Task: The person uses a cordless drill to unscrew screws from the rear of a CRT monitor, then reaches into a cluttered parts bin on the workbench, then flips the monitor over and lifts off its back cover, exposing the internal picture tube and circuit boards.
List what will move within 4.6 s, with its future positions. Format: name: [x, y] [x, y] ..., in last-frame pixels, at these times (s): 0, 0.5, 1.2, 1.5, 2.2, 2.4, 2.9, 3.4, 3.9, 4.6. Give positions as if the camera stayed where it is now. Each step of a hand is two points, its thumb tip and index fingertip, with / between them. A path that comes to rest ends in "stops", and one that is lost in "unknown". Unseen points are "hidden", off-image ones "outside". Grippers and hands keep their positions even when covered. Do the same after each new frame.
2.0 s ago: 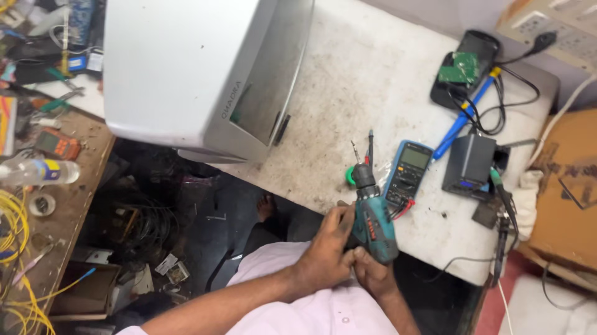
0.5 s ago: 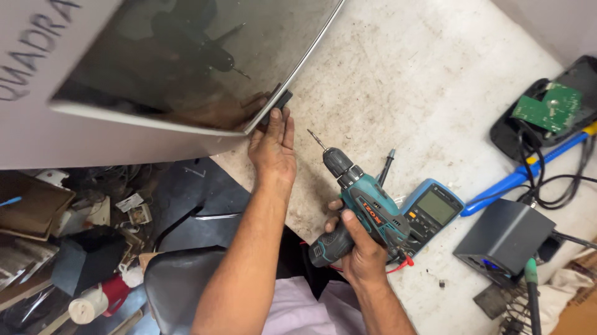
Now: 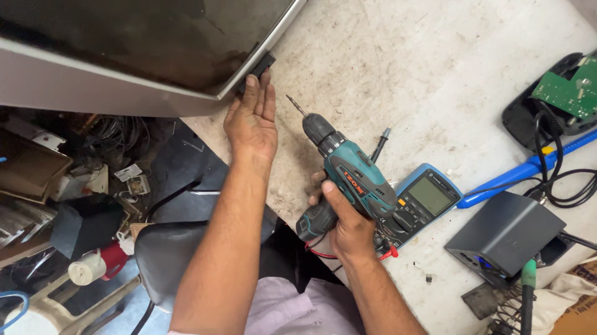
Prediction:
teal cordless drill: [353, 179] [345, 159] [344, 127] [342, 128] [353, 132] [364, 150] [361, 165] [356, 158] [351, 150] [338, 132]
small black plastic module with red wires: [259, 70] [262, 66] [261, 61] [259, 61] [261, 56] [263, 58] [263, 58] [263, 58] [257, 54] [259, 52]
left hand: [252, 82]/[251, 74] [250, 83]/[250, 77] [247, 80]/[250, 74] [247, 80]/[250, 74] [258, 78]/[259, 74] [272, 80]/[296, 86] [282, 84]/[290, 86] [258, 80]/[276, 83] [250, 63]/[258, 58] [249, 63]/[257, 60]
right hand: [328, 184]/[327, 168] [318, 166]/[320, 150] [318, 139]/[317, 126] [315, 141]/[312, 131] [326, 144]/[327, 131] [334, 161]/[331, 147] [334, 178]/[334, 159] [325, 167]/[325, 145] [321, 157]/[324, 137] [309, 139]/[310, 126]

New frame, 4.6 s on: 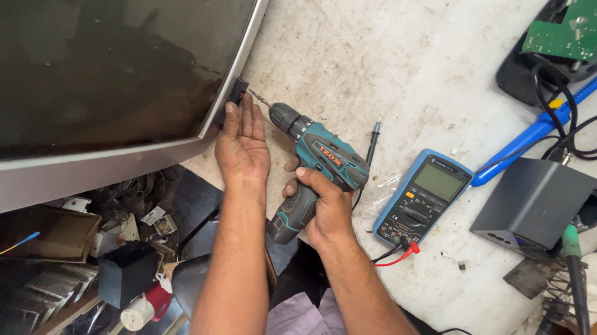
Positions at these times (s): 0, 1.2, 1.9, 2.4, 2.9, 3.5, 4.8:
teal cordless drill: [328, 156] [415, 186] [413, 186] [338, 161] [328, 156] [324, 149] [341, 173]
left hand: [229, 108]/[236, 100] [230, 109]/[227, 96] [229, 107]/[233, 98] [228, 106]/[235, 97] [226, 108]/[232, 100] [224, 108]/[232, 100] [233, 109]/[257, 106]
right hand: [301, 171]/[300, 156] [376, 196]/[381, 169] [381, 189]/[390, 164] [316, 176]/[313, 157] [307, 171]/[300, 154] [301, 164]/[296, 148] [319, 190]/[308, 169]

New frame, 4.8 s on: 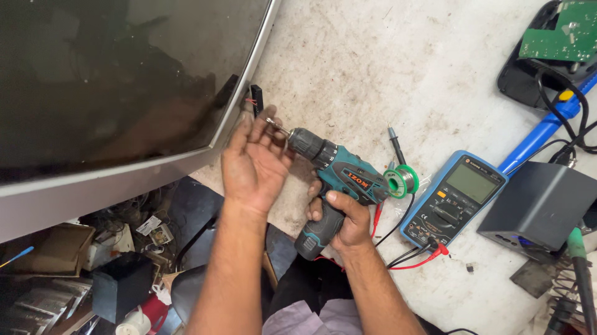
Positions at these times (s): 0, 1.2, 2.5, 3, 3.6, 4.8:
teal cordless drill: [354, 179] [354, 181] [356, 179] [345, 164] [337, 154] [336, 146]
small black plastic module with red wires: [257, 101] [257, 101] [245, 107] [243, 104] stops
left hand: [247, 118]/[270, 114] [255, 132]/[265, 133] [240, 119]/[235, 109] [237, 119]/[234, 110] [236, 121]/[233, 111] [238, 114]/[244, 105]
right hand: [333, 196]/[319, 175] [334, 201]/[322, 174] [338, 200]/[323, 173] [323, 181]/[313, 161] [314, 171]/[304, 153] [312, 163]/[305, 148]

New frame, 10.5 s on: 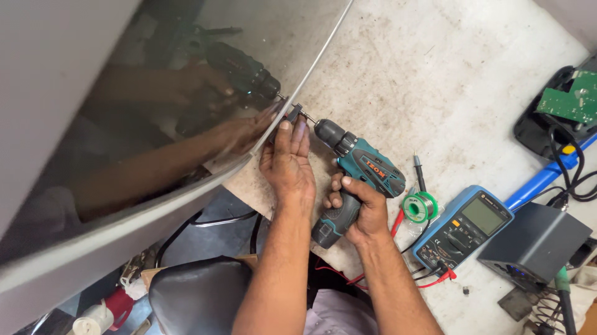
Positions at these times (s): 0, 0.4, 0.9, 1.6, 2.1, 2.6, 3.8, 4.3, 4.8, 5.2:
left hand: [285, 124]/[282, 119] [285, 125]/[283, 119] [286, 125]/[281, 117] [286, 127]/[281, 119] [287, 128]/[284, 120] [286, 128]/[283, 120] [288, 128]/[282, 118] [290, 131]/[285, 120] [295, 119]/[288, 119] [290, 119]/[284, 125]

